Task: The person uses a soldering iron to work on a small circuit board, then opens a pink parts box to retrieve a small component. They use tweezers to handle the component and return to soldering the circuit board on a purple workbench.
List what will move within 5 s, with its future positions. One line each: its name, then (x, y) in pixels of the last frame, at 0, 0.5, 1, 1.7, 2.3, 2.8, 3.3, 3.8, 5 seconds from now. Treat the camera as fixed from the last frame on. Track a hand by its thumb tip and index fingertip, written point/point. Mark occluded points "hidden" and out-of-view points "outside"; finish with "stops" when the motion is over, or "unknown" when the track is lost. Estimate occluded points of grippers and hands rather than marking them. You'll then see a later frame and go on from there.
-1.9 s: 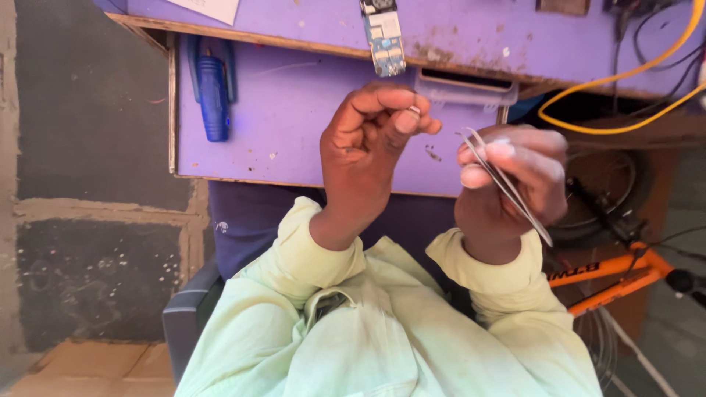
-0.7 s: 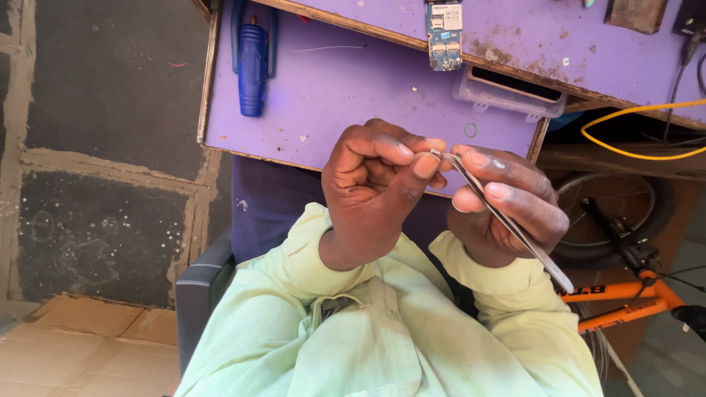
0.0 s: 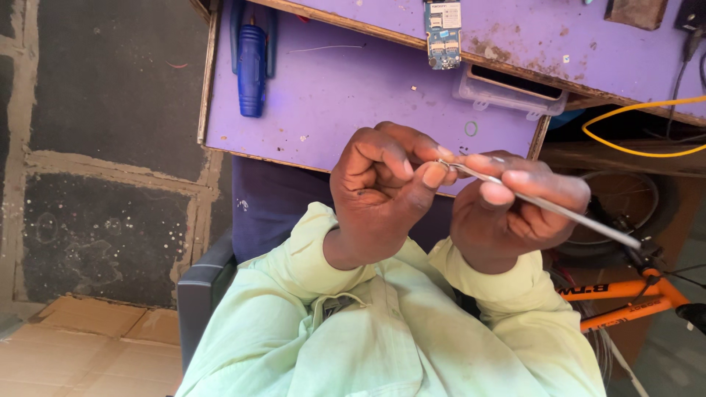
curved metal tweezers: (541, 203) (534, 165) (533, 176) (508, 119) (479, 193) (496, 111) (514, 164) (493, 105) (510, 149)
tiny metal connector component: (442, 162) (431, 151) (435, 148) (431, 142) (425, 133) (429, 127) (432, 128) (435, 129) (429, 116)
left hand: (432, 174)/(404, 170) (422, 168)/(392, 167) (424, 163)/(394, 164) (423, 158)/(390, 160) (417, 145)/(383, 150) (419, 139)/(386, 148) (423, 138)/(386, 147) (422, 138)/(387, 146) (418, 125)/(381, 138)
right hand: (497, 186)/(523, 174) (491, 164)/(502, 155) (485, 166)/(510, 150) (489, 129)/(479, 133) (445, 167)/(475, 156) (483, 117)/(477, 123) (465, 147)/(491, 136) (484, 109)/(475, 116) (463, 127)/(482, 117)

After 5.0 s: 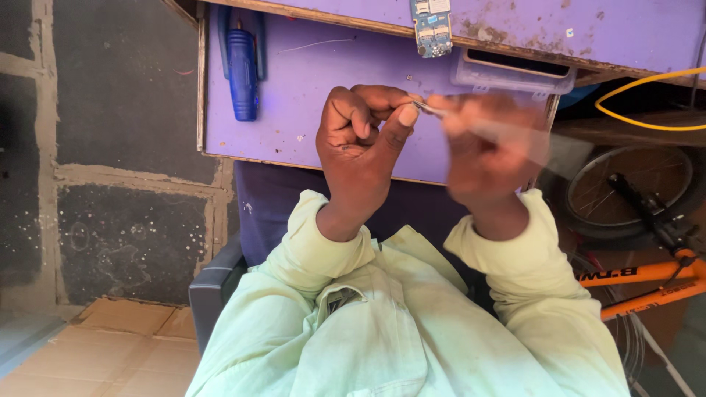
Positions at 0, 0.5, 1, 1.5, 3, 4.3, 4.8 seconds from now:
curved metal tweezers: (502, 135) (490, 150) (504, 114) (497, 127) (453, 176) (456, 172) (444, 169)
right hand: (451, 114)/(471, 102) (438, 128)/(460, 116) (457, 112)/(477, 104) (445, 119)/(473, 105) (426, 131)/(447, 118) (417, 118)/(448, 113) (415, 128)/(431, 127)

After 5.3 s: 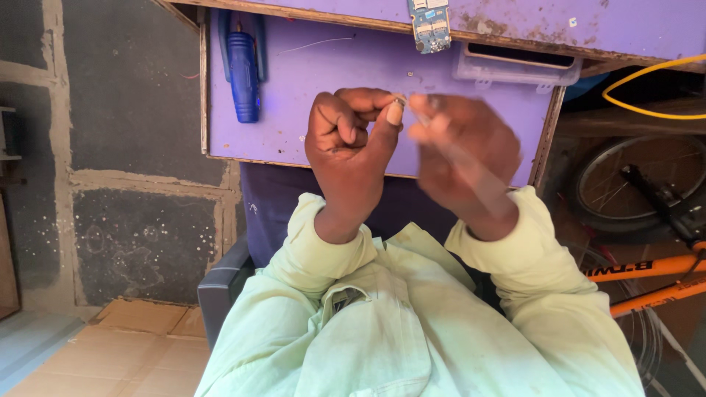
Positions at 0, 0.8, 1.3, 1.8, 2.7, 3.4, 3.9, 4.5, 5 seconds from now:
curved metal tweezers: (458, 160) (482, 132) (474, 141) (459, 83) (480, 109) (483, 93) (436, 167) (431, 165) (446, 168)
right hand: (415, 121)/(440, 113) (422, 120)/(453, 101) (427, 128)/(458, 112) (455, 85)/(445, 90) (431, 115)/(443, 106) (451, 99)/(454, 95) (410, 127)/(431, 128) (405, 123)/(420, 123) (410, 117)/(427, 112)

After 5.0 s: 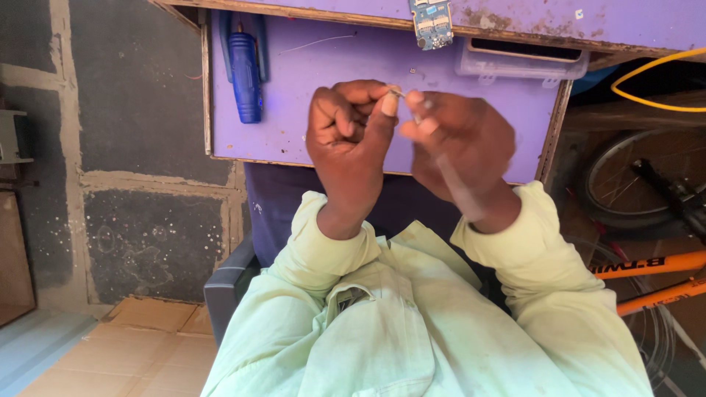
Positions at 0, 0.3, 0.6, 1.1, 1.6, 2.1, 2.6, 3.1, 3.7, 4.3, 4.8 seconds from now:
curved metal tweezers: (446, 165) (486, 97) (489, 106) (489, 124) (483, 122) (484, 124) (474, 70) (493, 86) (493, 81) (490, 80) (478, 133)
left hand: (388, 104)/(353, 120) (388, 103)/(353, 120) (392, 106)/(357, 121) (386, 105)/(353, 121) (392, 106)/(359, 120) (394, 108)/(360, 121) (401, 110)/(363, 127) (397, 106)/(386, 88) (403, 107)/(404, 97) (396, 108)/(401, 109) (397, 110)/(398, 109)
right hand: (408, 115)/(424, 109) (432, 103)/(455, 95) (435, 108)/(461, 96) (431, 117)/(461, 98) (428, 116)/(459, 98) (430, 117)/(461, 100) (453, 79)/(451, 80) (449, 90)/(462, 89) (450, 85)/(460, 88) (444, 87)/(452, 92) (419, 115)/(451, 105)

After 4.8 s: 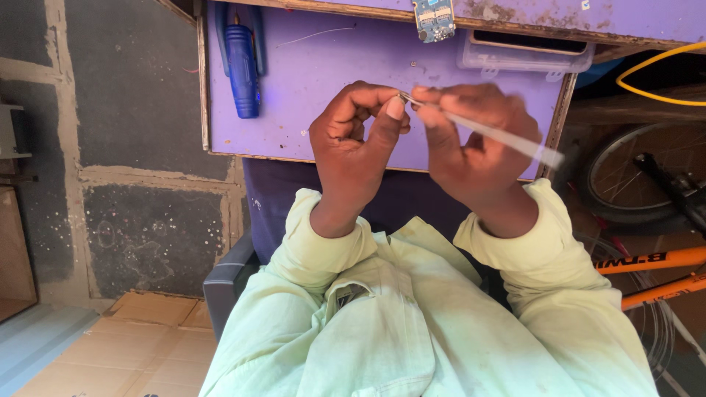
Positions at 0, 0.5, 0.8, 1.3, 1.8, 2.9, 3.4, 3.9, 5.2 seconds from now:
curved metal tweezers: (483, 129) (475, 66) (457, 166) (446, 163) (476, 63) (583, 24) hidden hidden hidden
tiny metal connector component: (402, 95) (406, 99) (400, 96) (401, 91) (405, 93) (393, 88) (406, 78) hidden hidden
left hand: (399, 105)/(400, 103) (403, 109)/(401, 103) (398, 107)/(399, 99) (399, 101)/(400, 100) (402, 103)/(402, 98) (391, 94)/(384, 94) (402, 83)/(399, 69) (393, 61)/(403, 38) (393, 21)/outside
right hand: (422, 110)/(455, 99) (449, 79)/(452, 80) (410, 115)/(442, 109) (413, 118)/(427, 114) (455, 71)/(453, 73) outside/(551, 14) unknown

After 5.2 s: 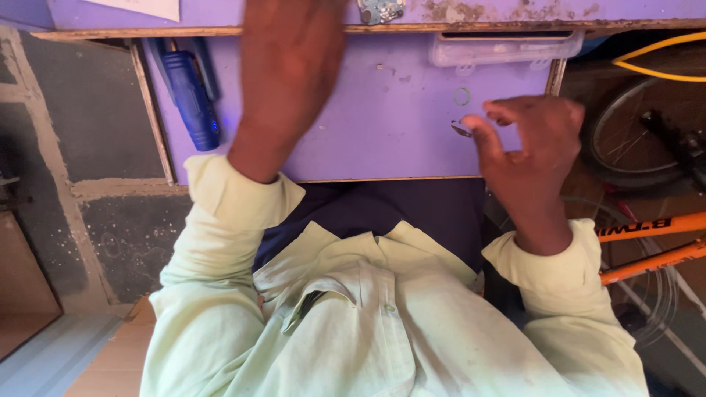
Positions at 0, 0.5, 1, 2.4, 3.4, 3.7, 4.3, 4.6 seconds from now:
yellow soldering iron: hidden hidden hidden (485, 147) (437, 149) (436, 147) (427, 148) (432, 152)
left hand: (333, 35)/outside (303, 31)/(309, 14) unknown
right hand: (466, 117)/(494, 117) outside (622, 67)/(642, 59) (474, 182)/(500, 158) (431, 161)/(447, 142) (428, 160)/(444, 141) (421, 161)/(429, 142) (425, 161)/(434, 143)

